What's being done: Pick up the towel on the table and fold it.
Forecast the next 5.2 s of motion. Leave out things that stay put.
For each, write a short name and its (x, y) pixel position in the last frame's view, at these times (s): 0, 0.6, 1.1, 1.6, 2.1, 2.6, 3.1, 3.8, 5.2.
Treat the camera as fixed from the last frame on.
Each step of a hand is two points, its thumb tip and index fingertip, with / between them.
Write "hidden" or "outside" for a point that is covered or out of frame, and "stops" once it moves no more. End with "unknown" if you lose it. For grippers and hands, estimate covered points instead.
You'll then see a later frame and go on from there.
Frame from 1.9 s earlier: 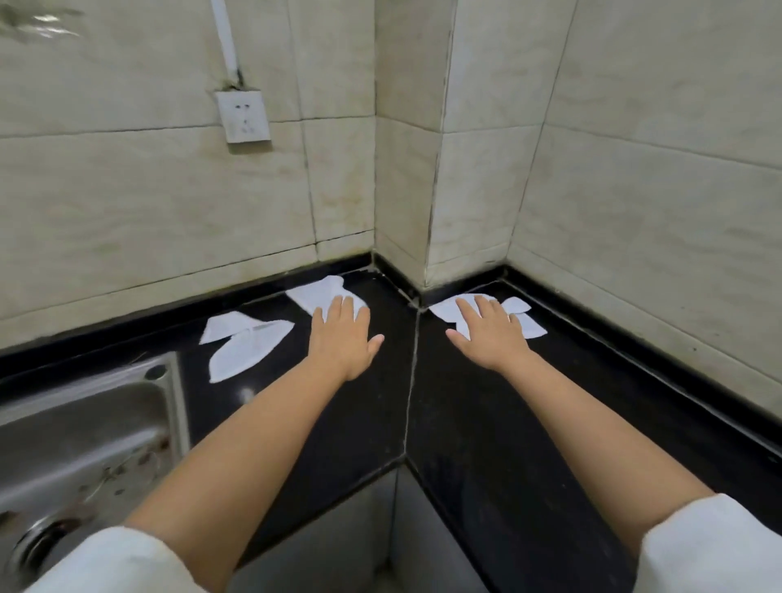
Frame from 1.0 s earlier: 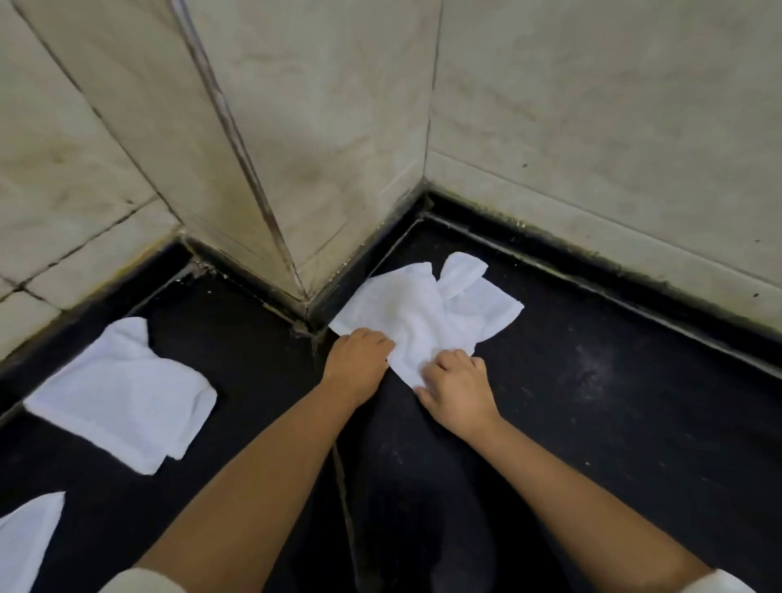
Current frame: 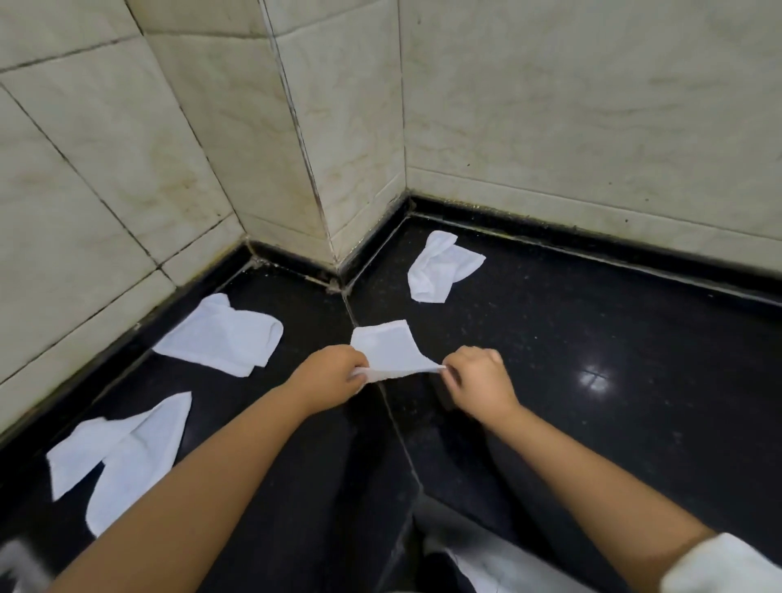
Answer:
white square towel: (391, 351) (688, 322) (669, 518) (645, 489) (651, 457) (642, 453) (642, 455) (644, 443) (596, 430)
left hand: (367, 368)/(366, 371) (611, 300)/(598, 299) (580, 474)/(581, 476) (571, 410)/(565, 413) (585, 381)/(579, 381) (566, 446)/(547, 436) (605, 439)/(594, 396) (593, 419)/(586, 382) (569, 486)/(562, 461)
right hand: (446, 372)/(450, 381) outside outside (751, 494)/(728, 487) (774, 473)/(751, 468) (716, 513)/(738, 536) (736, 523)/(755, 539) (723, 452)/(736, 455) (632, 500)/(619, 475)

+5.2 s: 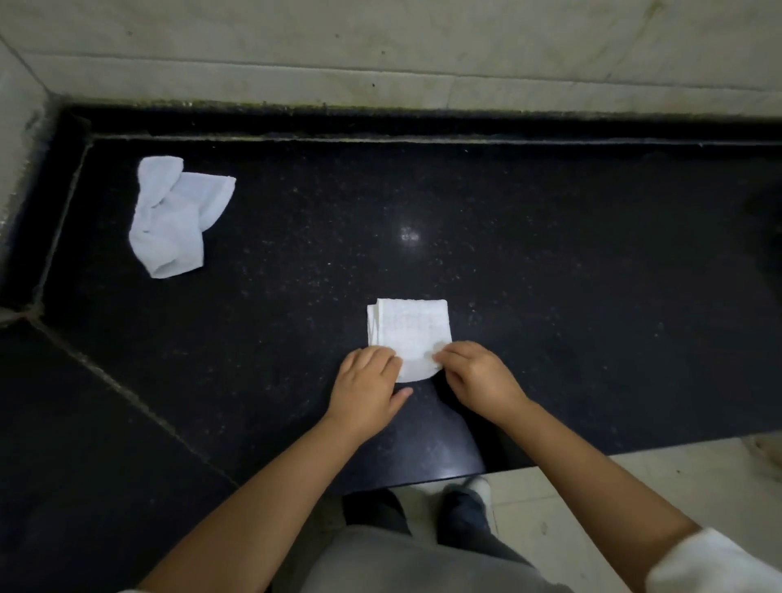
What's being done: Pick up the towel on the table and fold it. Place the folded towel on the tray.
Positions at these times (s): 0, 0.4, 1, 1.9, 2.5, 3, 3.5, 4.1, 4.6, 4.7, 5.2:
white square towel: (411, 337) (526, 362) outside outside outside outside outside hidden hidden hidden hidden
left hand: (405, 400)/(393, 378) (482, 361)/(486, 354) outside outside outside outside outside outside outside outside unknown
right hand: (454, 382)/(439, 367) (558, 355)/(538, 343) outside outside outside outside outside outside outside outside outside

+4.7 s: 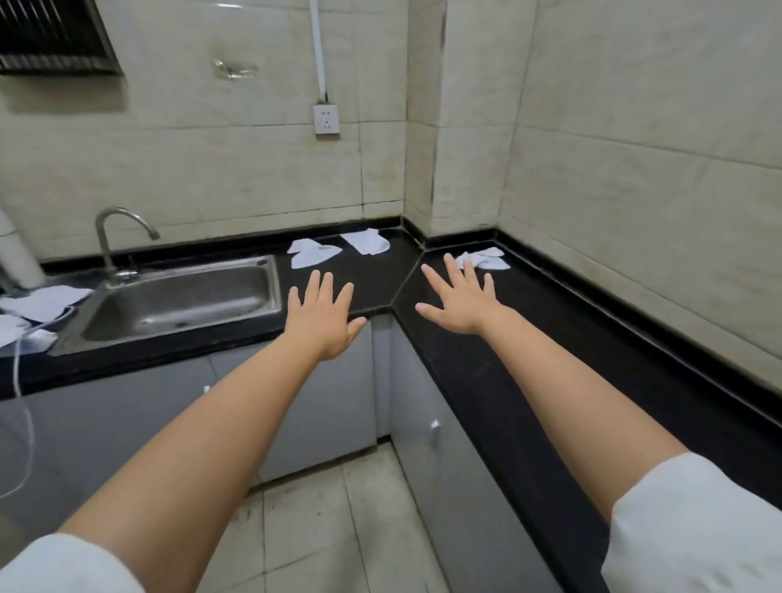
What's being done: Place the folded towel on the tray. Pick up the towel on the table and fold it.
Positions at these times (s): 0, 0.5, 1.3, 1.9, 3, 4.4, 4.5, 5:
white square towel: (313, 253) (313, 253) (313, 253) (313, 255) (529, 308) (508, 365) (516, 350) (512, 350)
left hand: (361, 312)/(347, 277) (310, 237)/(300, 221) (303, 251)/(298, 246) (310, 253)/(307, 252) (491, 303)/(485, 307) (504, 325)/(505, 330) (510, 313)/(511, 317) (459, 326)/(461, 328)
right hand: (417, 304)/(424, 264) (361, 236)/(366, 213) (325, 253)/(330, 245) (329, 243)/(329, 247) (542, 337)/(540, 343) (562, 378)/(566, 378) (570, 363)/(574, 365) (509, 400)/(514, 390)

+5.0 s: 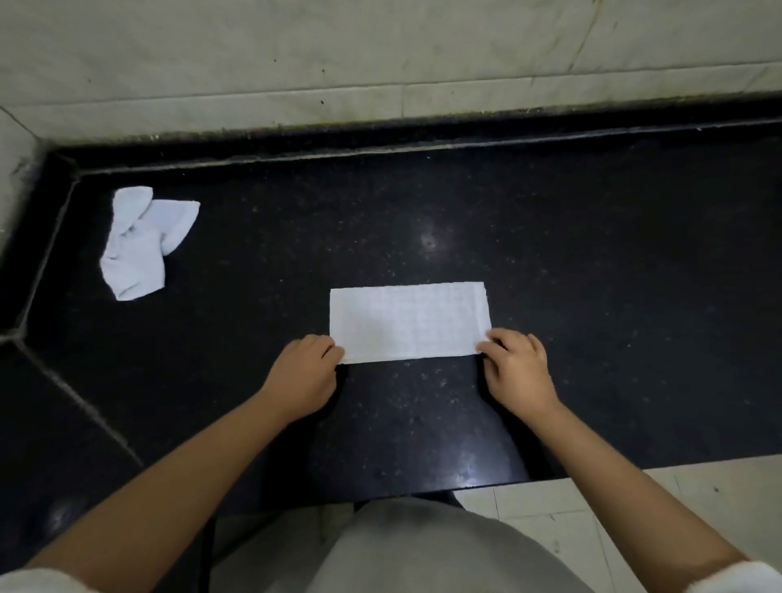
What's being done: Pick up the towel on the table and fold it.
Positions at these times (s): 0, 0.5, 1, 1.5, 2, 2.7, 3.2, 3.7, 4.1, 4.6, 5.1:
white square towel: (409, 322) (413, 321) (360, 318) (353, 312) (357, 318) (357, 325) (376, 327) outside outside outside outside
left hand: (323, 381)/(324, 376) (378, 328)/(361, 292) (319, 332)/(304, 300) (289, 354)/(278, 318) (292, 350)/(278, 319) (291, 353)/(289, 336) (356, 372)/(357, 374) outside outside outside outside
right hand: (492, 377)/(482, 361) (490, 345)/(489, 347) (383, 303)/(382, 296) (352, 318)/(349, 320) (348, 345)/(343, 343) (405, 372)/(388, 335) (417, 364)/(413, 364) outside outside outside outside

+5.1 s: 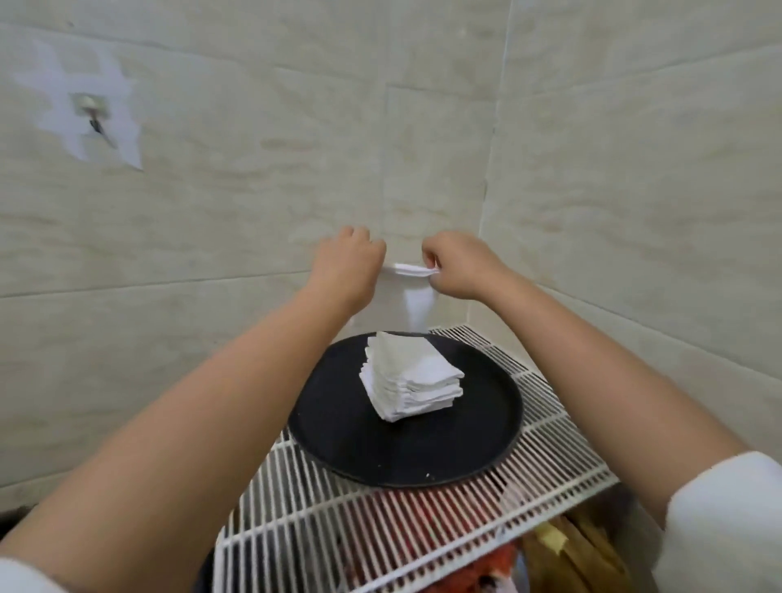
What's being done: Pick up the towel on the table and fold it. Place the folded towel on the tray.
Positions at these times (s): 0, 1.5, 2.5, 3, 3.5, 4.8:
white square towel: (404, 293) (423, 371) hidden hidden hidden hidden
left hand: (357, 258)/(364, 245) (88, 435)/(55, 420) unknown
right hand: (442, 268)/(428, 267) (240, 391)/(244, 362) unknown

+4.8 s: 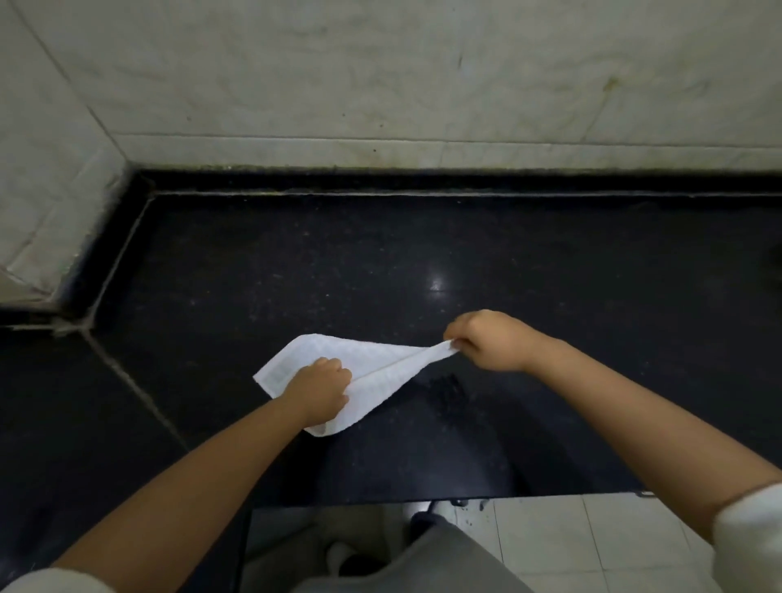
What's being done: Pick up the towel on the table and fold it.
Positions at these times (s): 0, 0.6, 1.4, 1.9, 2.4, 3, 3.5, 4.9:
white square towel: (354, 379) (484, 270) (469, 357) (469, 360) (474, 301) (473, 350) (471, 349) (438, 335)
left hand: (348, 387)/(342, 383) (419, 291)/(417, 291) (408, 319)/(409, 323) (411, 337)/(409, 328) (418, 322)/(407, 330) (462, 336)/(442, 304) (463, 348)/(436, 313) (397, 341)/(379, 308)
right hand: (457, 338)/(448, 343) (575, 293)/(570, 299) (537, 317)/(528, 322) (536, 323)/(525, 325) (566, 324)/(565, 329) (540, 362)/(553, 365) (543, 374)/(543, 382) (445, 342)/(440, 329)

